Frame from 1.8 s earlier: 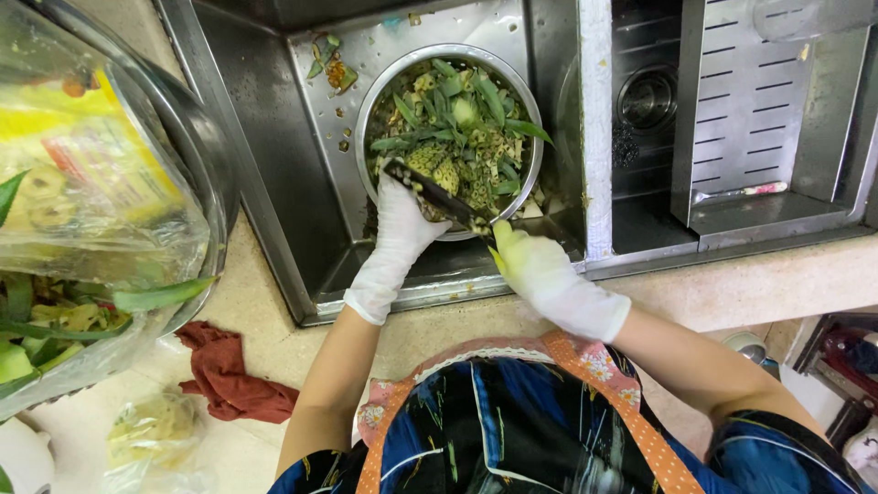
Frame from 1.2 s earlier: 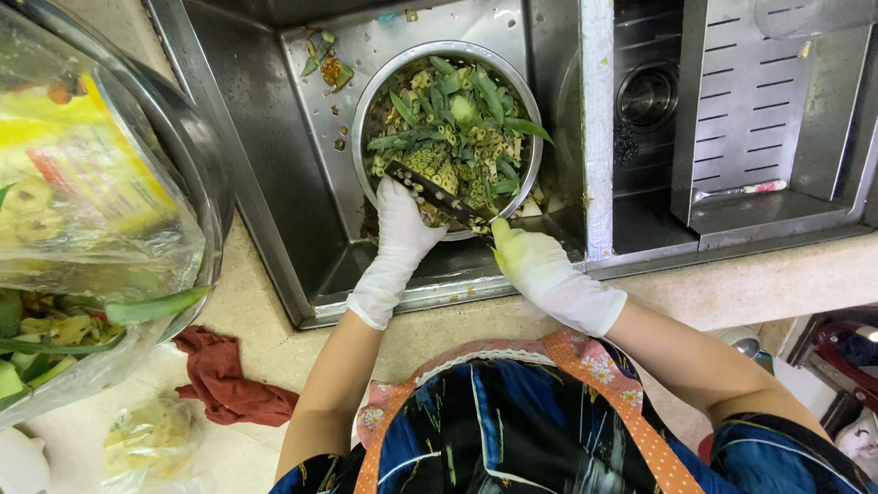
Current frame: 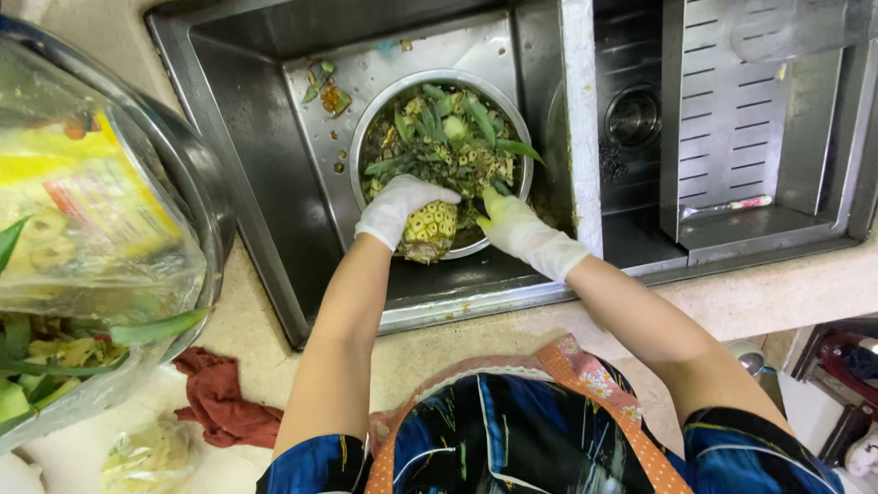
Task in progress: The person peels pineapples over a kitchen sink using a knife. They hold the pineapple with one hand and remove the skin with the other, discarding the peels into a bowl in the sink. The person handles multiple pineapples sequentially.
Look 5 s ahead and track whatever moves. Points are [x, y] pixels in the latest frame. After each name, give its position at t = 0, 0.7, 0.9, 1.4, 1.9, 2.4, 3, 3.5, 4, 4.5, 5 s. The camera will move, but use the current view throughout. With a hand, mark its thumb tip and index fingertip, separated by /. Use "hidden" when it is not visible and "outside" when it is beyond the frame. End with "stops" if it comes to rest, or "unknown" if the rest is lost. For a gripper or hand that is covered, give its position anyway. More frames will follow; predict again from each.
peeled pineapple with leafy crown: [431, 220] [427, 239] [437, 238] [428, 222] [443, 228] [445, 240] [448, 238] [437, 243] [439, 238] [409, 274] [410, 268]
long dark knife: [473, 189] [475, 220] [463, 194] [464, 195] [461, 188] [463, 191] [466, 183] [448, 192] [459, 189] [475, 208] [471, 200]
left hand: [457, 201]/[430, 195] [429, 211]/[438, 205] [430, 208]/[445, 208] [402, 193]/[428, 191] [417, 207]/[418, 190] [423, 195]/[450, 200] [417, 197]/[440, 196] [405, 202]/[436, 200] [399, 197]/[435, 195] [418, 244]/[434, 205] [394, 228]/[416, 195]
right hand: [479, 216]/[487, 188] [499, 233]/[499, 220] [479, 209]/[482, 197] [482, 228]/[490, 205] [475, 212]/[484, 194] [478, 223]/[484, 201] [488, 211]/[490, 197] [476, 227]/[477, 208] [483, 220]/[485, 198] [491, 236]/[501, 214] [487, 229]/[493, 208]

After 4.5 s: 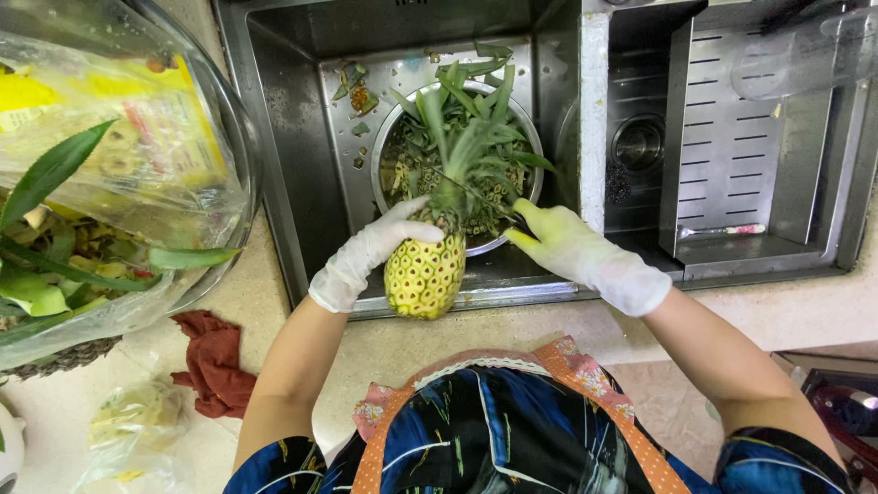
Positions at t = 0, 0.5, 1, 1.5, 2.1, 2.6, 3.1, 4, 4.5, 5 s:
peeled pineapple with leafy crown: [425, 266] [427, 260] [436, 271] [449, 202] [471, 191] [460, 178] [461, 179] [446, 188] [447, 225] [422, 205]
long dark knife: [494, 209] [490, 202] [478, 196] [501, 188] [507, 201] [492, 193] [476, 184] [471, 180] [481, 186] [454, 207]
left hand: [438, 235]/[454, 206] [419, 216]/[438, 195] [449, 241]/[471, 214] [405, 174]/[425, 170] [484, 218]/[465, 146] [474, 199]/[440, 140] [473, 203]/[441, 142] [460, 219]/[433, 149] [450, 259]/[442, 179] [420, 200]/[400, 154]
right hand: [507, 234]/[517, 217] [503, 229]/[510, 212] [503, 229]/[510, 207] [509, 233]/[517, 225] [510, 226]/[525, 215] [508, 239]/[521, 228] [489, 221]/[503, 220] [487, 221]/[504, 213] [485, 215]/[491, 199] [490, 265]/[500, 214]

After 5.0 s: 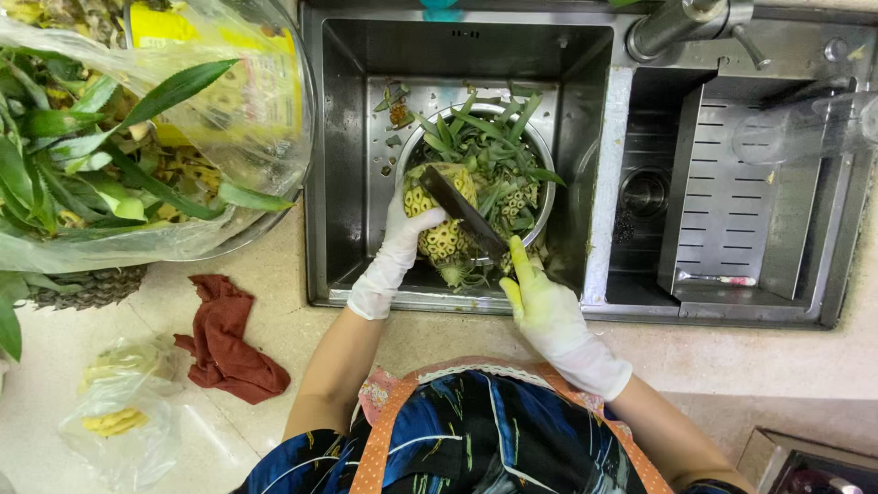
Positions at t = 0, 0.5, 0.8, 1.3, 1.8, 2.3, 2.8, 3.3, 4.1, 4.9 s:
peeled pineapple with leafy crown: [442, 220] [453, 227] [445, 227] [460, 207] [462, 228] [469, 238] [456, 223] [456, 223] [466, 239] [446, 229]
long dark knife: [475, 224] [499, 204] [486, 210] [494, 159] [489, 189] [472, 173] [494, 194] [484, 215] [506, 196] [479, 224]
left hand: [442, 213]/[426, 170] [449, 239]/[447, 181] [438, 232]/[442, 177] [465, 222]/[440, 163] [458, 241]/[450, 183] [447, 250]/[473, 194] [454, 221]/[445, 178] [469, 237]/[442, 180] [447, 242]/[469, 199] [441, 232]/[442, 185]
right hand: [503, 283]/[518, 235] [512, 243]/[516, 213] [524, 260]/[522, 231] [511, 209]/[495, 215] [508, 252]/[523, 209] [510, 224]/[495, 245] [512, 255]/[521, 218] [504, 272]/[527, 227] [514, 238]/[506, 224] [509, 289]/[526, 238]

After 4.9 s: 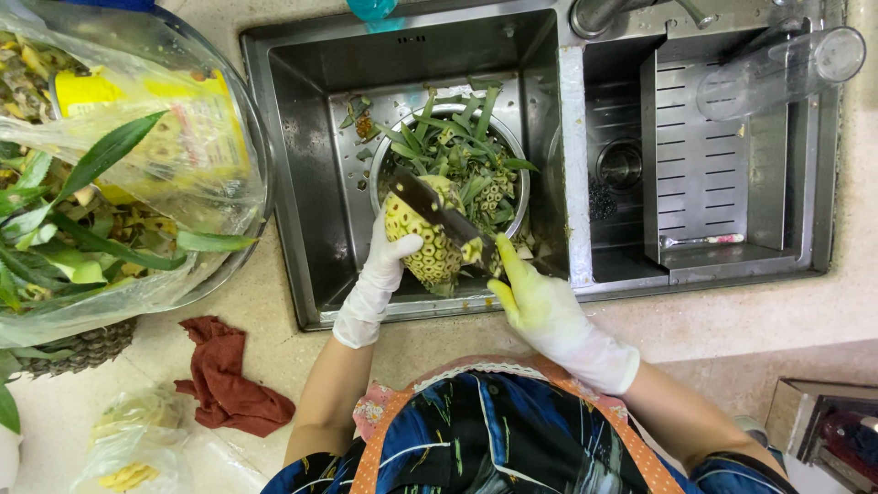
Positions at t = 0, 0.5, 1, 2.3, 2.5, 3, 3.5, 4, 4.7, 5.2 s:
peeled pineapple with leafy crown: [425, 236] [440, 248] [448, 250] [442, 261] [447, 262] [427, 268] [434, 264] [433, 263] [434, 258] [434, 266]
long dark knife: [456, 226] [480, 210] [474, 173] [451, 236] [432, 210] [463, 233] [471, 251] [464, 242] [470, 251] [450, 252]
left hand: [419, 240]/[417, 192] [427, 268]/[437, 197] [406, 230]/[443, 220] [447, 253]/[445, 229] [453, 246]/[447, 219] [397, 246]/[444, 238] [434, 257]/[433, 218] [435, 262]/[423, 205] [415, 257]/[425, 221] [423, 257]/[443, 234]
right hand: [493, 287]/[503, 234] [489, 232]/[485, 229] [482, 228]/[465, 208] [498, 268]/[501, 220] [471, 244]/[484, 225] [507, 258]/[497, 219] [521, 284]/[520, 232] [511, 277]/[510, 227] [520, 290]/[518, 236] [504, 281]/[500, 233]

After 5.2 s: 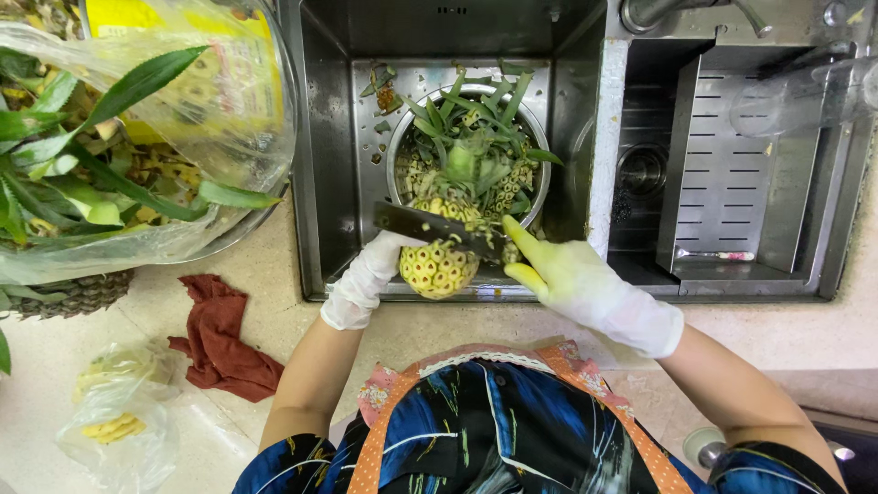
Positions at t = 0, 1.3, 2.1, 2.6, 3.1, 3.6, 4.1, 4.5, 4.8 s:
long dark knife: [460, 236] [467, 225] [433, 186] [468, 231] [453, 229] [456, 229] [446, 204] [476, 239] [447, 221]
left hand: [431, 238]/[452, 218] [455, 248]/[445, 195] [470, 246]/[448, 199] [426, 227]/[441, 205] [426, 242]/[431, 187] [438, 244]/[428, 183] [405, 233]/[453, 217] [422, 227]/[428, 186] [427, 236]/[443, 207]
right hand: [512, 271]/[512, 221] [512, 258]/[518, 218] [467, 212]/[484, 213] [514, 264]/[521, 218] [506, 262]/[509, 217] [504, 266]/[512, 219] [492, 238]/[483, 206] [527, 280]/[532, 229] [495, 253]/[498, 211]

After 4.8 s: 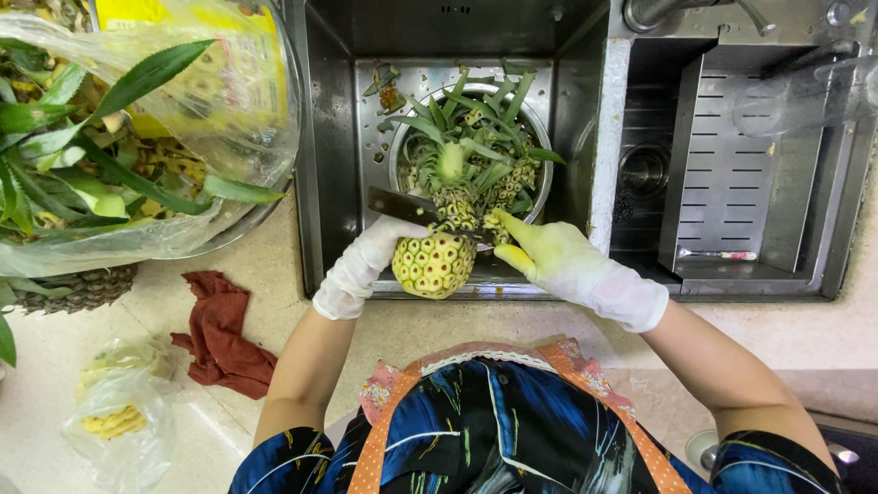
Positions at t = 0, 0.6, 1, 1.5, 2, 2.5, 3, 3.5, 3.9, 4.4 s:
peeled pineapple with leafy crown: [436, 251] [455, 251] [448, 252] [432, 272] [404, 285] [462, 205] [453, 187] [448, 197] [443, 198] [461, 203]
long dark knife: [450, 220] [446, 200] [448, 205] [489, 207] [514, 199] [508, 184] [479, 230] [481, 223] [484, 184] [516, 166]
left hand: [430, 234]/[446, 205] [465, 243]/[462, 208] [459, 247]/[462, 216] [451, 281]/[465, 232] [397, 268]/[445, 242] [430, 195]/[434, 155] [409, 153]/[421, 154] [405, 158]/[422, 159] [403, 160]/[418, 155] [417, 169]/[437, 158]
right hand: [498, 252]/[501, 210] [495, 245]/[502, 212] [497, 247]/[502, 213] [517, 216]/[487, 214] [539, 221]/[533, 183] [512, 210]/[494, 215] [509, 278]/[527, 226] [508, 266]/[523, 217] [517, 245]/[516, 213] [517, 211]/[501, 196]

